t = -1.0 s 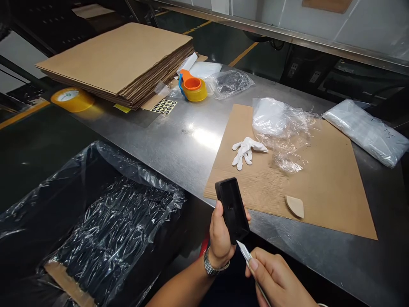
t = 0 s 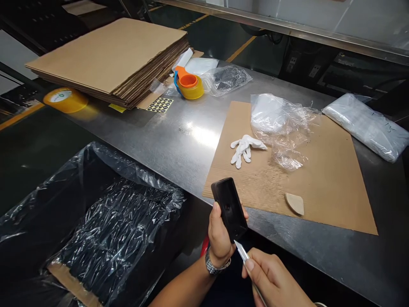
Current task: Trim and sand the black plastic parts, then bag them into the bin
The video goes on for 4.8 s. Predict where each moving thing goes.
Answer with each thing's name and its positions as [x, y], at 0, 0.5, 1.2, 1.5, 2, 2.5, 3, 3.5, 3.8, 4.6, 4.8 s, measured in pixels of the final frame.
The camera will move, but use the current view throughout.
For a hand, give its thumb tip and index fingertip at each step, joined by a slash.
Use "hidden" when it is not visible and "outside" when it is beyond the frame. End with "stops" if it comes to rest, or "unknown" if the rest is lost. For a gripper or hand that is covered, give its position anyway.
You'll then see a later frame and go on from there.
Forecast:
black plastic housing: [228, 209] [226, 209] [226, 210] [225, 210] [217, 209] [218, 210] [226, 208] [226, 207] [225, 208] [213, 209] [210, 210]
cream-handled trimming knife: [249, 264] [252, 260] [248, 262] [247, 263] [253, 251] [250, 257] [249, 257] [249, 257] [248, 259] [241, 253] [239, 253]
right hand: [243, 257]/[242, 281] [246, 254]/[247, 278] [241, 258]/[243, 281] [240, 257]/[241, 280] [257, 258]/[249, 252] [252, 255]/[253, 282] [245, 253]/[246, 276] [246, 257]/[249, 277] [243, 259]/[243, 277] [253, 257]/[245, 245] [251, 258]/[241, 245]

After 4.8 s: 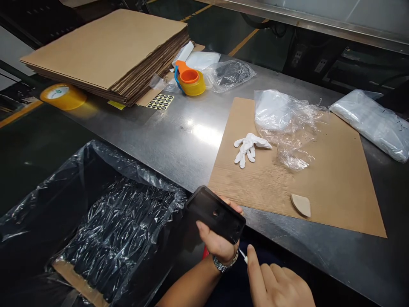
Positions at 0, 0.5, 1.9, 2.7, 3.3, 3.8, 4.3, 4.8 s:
black plastic housing: [216, 215] [213, 218] [244, 217] [250, 222] [246, 216] [239, 214] stops
cream-handled trimming knife: [246, 259] [245, 260] [267, 287] [270, 282] [282, 240] [273, 260] [270, 262] [270, 262]
left hand: [197, 221]/[217, 194] [196, 225]/[213, 198] [233, 201]/[256, 214] [239, 203]/[263, 221] [238, 200]/[257, 206] [228, 199]/[251, 205] [226, 202]/[250, 204] [225, 202]/[251, 206]
right hand: [260, 265]/[248, 250] [264, 268]/[248, 250] [255, 258]/[243, 252] [261, 256]/[258, 266] [284, 247]/[274, 239] [282, 269]/[274, 248] [281, 272]/[272, 252] [281, 272]/[272, 252]

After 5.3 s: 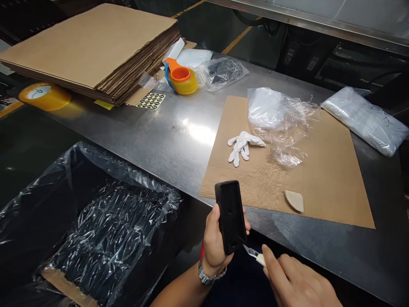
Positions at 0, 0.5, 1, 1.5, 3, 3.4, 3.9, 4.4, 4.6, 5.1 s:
black plastic housing: [231, 216] [232, 216] [234, 215] [234, 215] [245, 222] [251, 233] [254, 243] [254, 237] [255, 239] [256, 241]
cream-handled trimming knife: [261, 259] [262, 258] [268, 255] [264, 254] [274, 188] stops
left hand: [218, 202]/[242, 205] [220, 203]/[243, 208] [224, 198]/[245, 208] [222, 200]/[247, 208] [240, 203]/[256, 216] [247, 211]/[264, 223] [245, 216]/[271, 248] [246, 215]/[263, 238] [248, 220]/[264, 237] [247, 217]/[269, 239]
right hand: [273, 266]/[265, 248] [275, 265]/[266, 247] [289, 261]/[281, 271] [283, 260]/[278, 274] [258, 218]/[253, 208] [240, 247]/[237, 243] [259, 208]/[254, 206] [266, 210]/[260, 199] [267, 206]/[259, 203] [270, 205]/[261, 208]

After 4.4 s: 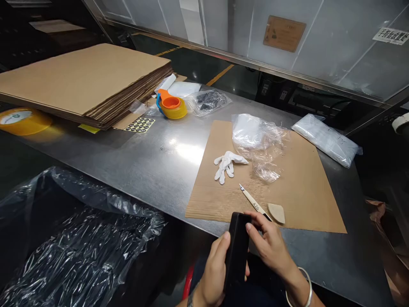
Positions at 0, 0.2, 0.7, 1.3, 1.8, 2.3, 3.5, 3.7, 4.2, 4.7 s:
black plastic housing: [237, 252] [238, 253] [239, 255] [252, 234] [253, 235] [253, 237] [252, 238] stops
left hand: [229, 230]/[246, 251] [231, 234]/[247, 251] [230, 232]/[250, 252] [245, 244]/[251, 224] [247, 255]/[260, 230] [246, 255]/[260, 234] [248, 256]/[261, 239] [247, 256]/[261, 238] [242, 259]/[260, 246] [245, 256]/[261, 248]
right hand: [247, 223]/[242, 213] [248, 219]/[242, 218] [250, 218]/[244, 222] [260, 212]/[256, 203] [254, 214]/[257, 209] [253, 214]/[256, 211] [258, 210]/[257, 216] [262, 209]/[259, 221] stops

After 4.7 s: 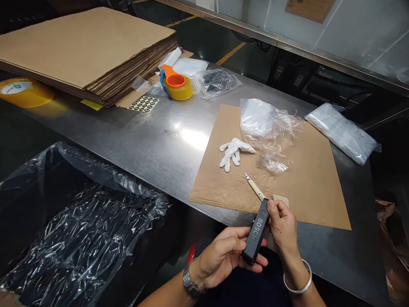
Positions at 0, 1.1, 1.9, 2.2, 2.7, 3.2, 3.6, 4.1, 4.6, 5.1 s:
black plastic housing: [256, 231] [251, 209] [249, 199] [248, 197] [248, 197] [248, 197] [248, 197] [248, 197] [248, 197] [249, 203]
small clear plastic bag: hidden hidden hidden [272, 133] [281, 138] [275, 152] [264, 171] [252, 184] [237, 188] [220, 177]
left hand: [250, 246]/[266, 239] [244, 203]/[258, 212] unknown
right hand: [268, 201]/[266, 211] [263, 180]/[265, 196] unknown

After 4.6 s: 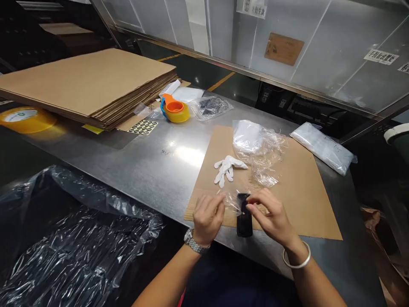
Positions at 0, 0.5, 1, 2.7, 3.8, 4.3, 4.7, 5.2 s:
black plastic housing: [244, 216] [244, 218] [231, 245] [277, 214] hidden hidden hidden hidden
small clear plastic bag: [230, 203] [214, 194] [216, 196] [301, 222] hidden hidden hidden hidden
black plastic housing: hidden hidden hidden outside outside outside [404, 174] [242, 224]
left hand: [220, 201]/[227, 196] [211, 202]/[212, 201] [214, 207]/[218, 205] unknown
right hand: [251, 205]/[250, 206] [252, 226]/[251, 234] [244, 243]/[246, 252] [347, 258]/[315, 252] outside outside outside [277, 222]/[268, 206]

